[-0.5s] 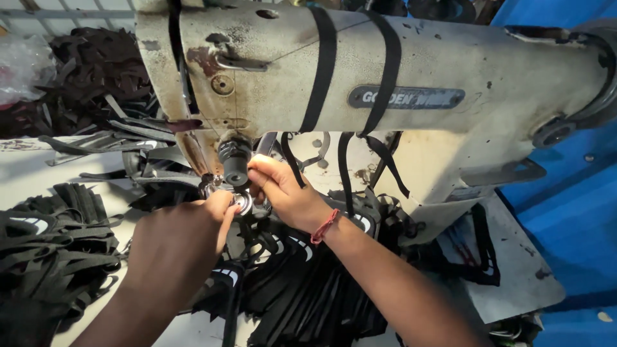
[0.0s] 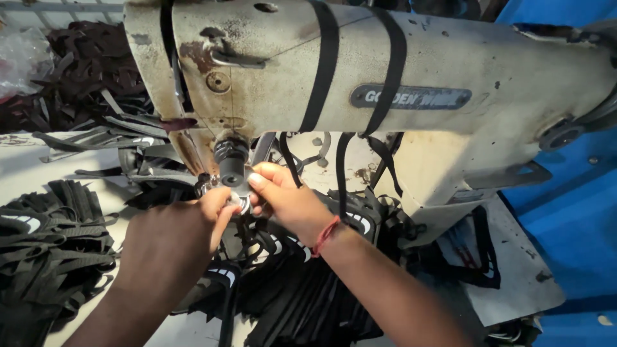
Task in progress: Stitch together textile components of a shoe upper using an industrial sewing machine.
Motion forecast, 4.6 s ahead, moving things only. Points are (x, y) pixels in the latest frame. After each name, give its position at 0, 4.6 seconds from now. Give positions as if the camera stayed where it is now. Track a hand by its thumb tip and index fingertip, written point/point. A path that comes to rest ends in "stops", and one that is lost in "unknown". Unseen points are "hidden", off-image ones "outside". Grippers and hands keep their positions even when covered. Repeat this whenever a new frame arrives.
right hand: (253, 180)/(249, 175) (473, 216)/(469, 219)

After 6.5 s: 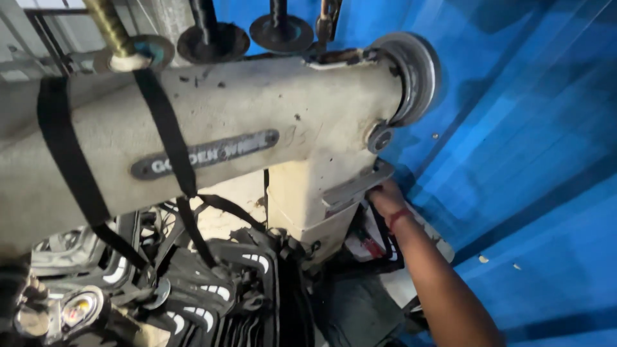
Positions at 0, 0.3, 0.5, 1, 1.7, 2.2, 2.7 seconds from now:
right hand: (360, 199)/(354, 185) (367, 207)/(360, 191) (370, 211)/(366, 188) (336, 240)/(339, 232) (49, 344)/(28, 336) (61, 341)/(69, 343) outside

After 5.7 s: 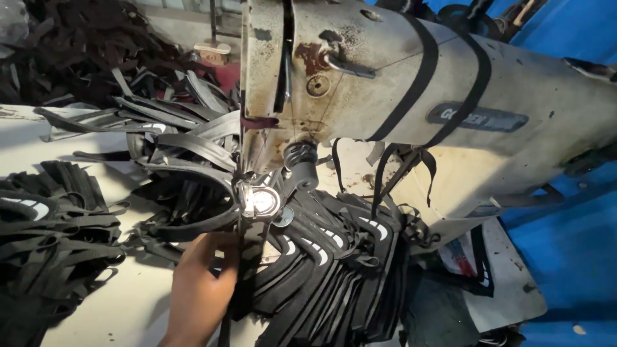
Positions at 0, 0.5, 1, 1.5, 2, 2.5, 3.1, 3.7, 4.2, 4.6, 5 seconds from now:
shiny metal bobbin cover: hidden hidden hidden hidden hidden hidden (289, 208) (270, 205) (275, 205) (280, 197) (271, 203)
left hand: (234, 259)/(239, 244) (242, 252)/(245, 249) (243, 259)/(247, 252) (238, 268)/(243, 251) (255, 285)/(261, 247) (201, 218)/(204, 208) (208, 329)/(206, 321) (220, 328)/(217, 319) (233, 331)/(232, 322) stops

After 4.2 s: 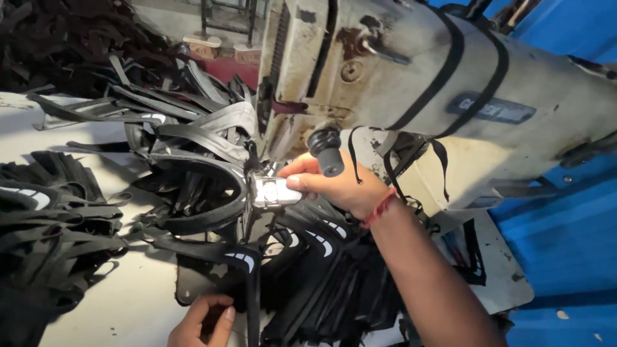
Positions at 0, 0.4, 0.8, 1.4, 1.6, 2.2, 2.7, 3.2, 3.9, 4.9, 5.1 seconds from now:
shiny metal bobbin cover: (282, 190) (288, 182) (278, 189) (270, 188) stops
black V-shaped shoe upper with white logo: (245, 260) (245, 260) (245, 260) (245, 260) (245, 260) (232, 244) (241, 186) (238, 187) (240, 183) (245, 192) (238, 181)
gray metal reverse-stitch lever: (527, 190) (527, 190) (527, 190) (527, 190) (527, 190) hidden hidden hidden hidden (494, 191) (499, 192)
left hand: (230, 316)/(229, 308) (229, 319)/(228, 307) (226, 316)/(228, 307) (234, 313)/(236, 304) (230, 298)/(239, 285) (229, 277)/(238, 258) (239, 210)/(242, 203) (237, 210)/(244, 202) (240, 209)/(237, 200) (235, 205)/(245, 200) (233, 196)/(242, 187)
right hand: (294, 183)/(284, 181) (296, 179)/(287, 173) (287, 184)/(279, 176) (287, 157)/(276, 159) (285, 185)/(287, 161) (272, 245)/(266, 228) (270, 196)/(268, 180) (266, 191)/(267, 183) (275, 188)/(275, 181) (477, 210)/(505, 195) (482, 204)/(498, 194)

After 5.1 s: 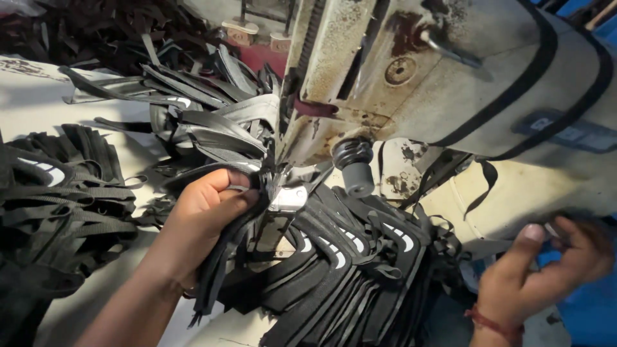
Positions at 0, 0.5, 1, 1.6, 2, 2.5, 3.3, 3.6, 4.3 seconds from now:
black V-shaped shoe upper with white logo: (253, 185) (257, 182) (247, 184) (246, 163) (256, 117) (252, 109) (252, 109) (252, 109) hidden
black V-shaped shoe upper with white logo: (307, 244) (307, 244) (307, 244) (307, 244) (307, 244) (307, 245) (261, 257) (262, 259) (263, 295)
left hand: (246, 201)/(256, 191) (261, 216)/(264, 211) (248, 237)/(251, 211) (249, 251)/(249, 217) (247, 184)/(255, 160) (324, 312)/(320, 288) (253, 255)/(250, 203) (258, 245)/(250, 199) (253, 218)/(256, 211)
right hand: (532, 232)/(556, 223) (303, 297)/(312, 258) (266, 247)/(262, 204) (269, 252)/(264, 215) (242, 307)/(232, 283) (327, 261)/(334, 223) (280, 276)/(286, 225) (278, 239)/(272, 209) (277, 236)/(278, 199)

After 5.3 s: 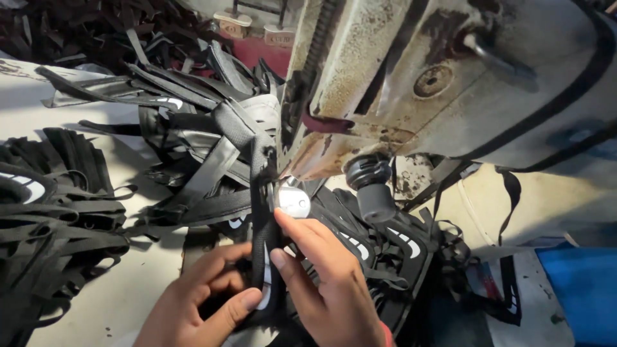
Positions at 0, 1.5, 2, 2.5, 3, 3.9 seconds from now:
black V-shaped shoe upper with white logo: (266, 289) (249, 187) (260, 178) (248, 182) (245, 188) (245, 99)
gray metal reverse-stitch lever: (604, 249) (604, 249) (577, 243) (590, 231) (590, 231) hidden
left hand: (250, 306)/(251, 255) (256, 217)/(239, 209) (258, 209)/(260, 197) (247, 211)/(249, 206) (252, 224)/(247, 211) (257, 219)/(258, 182)
right hand: (279, 262)/(275, 218) (298, 280)/(292, 233) (531, 242)/(560, 232) (534, 249)/(548, 227) (270, 256)/(268, 212) (280, 259)/(275, 218)

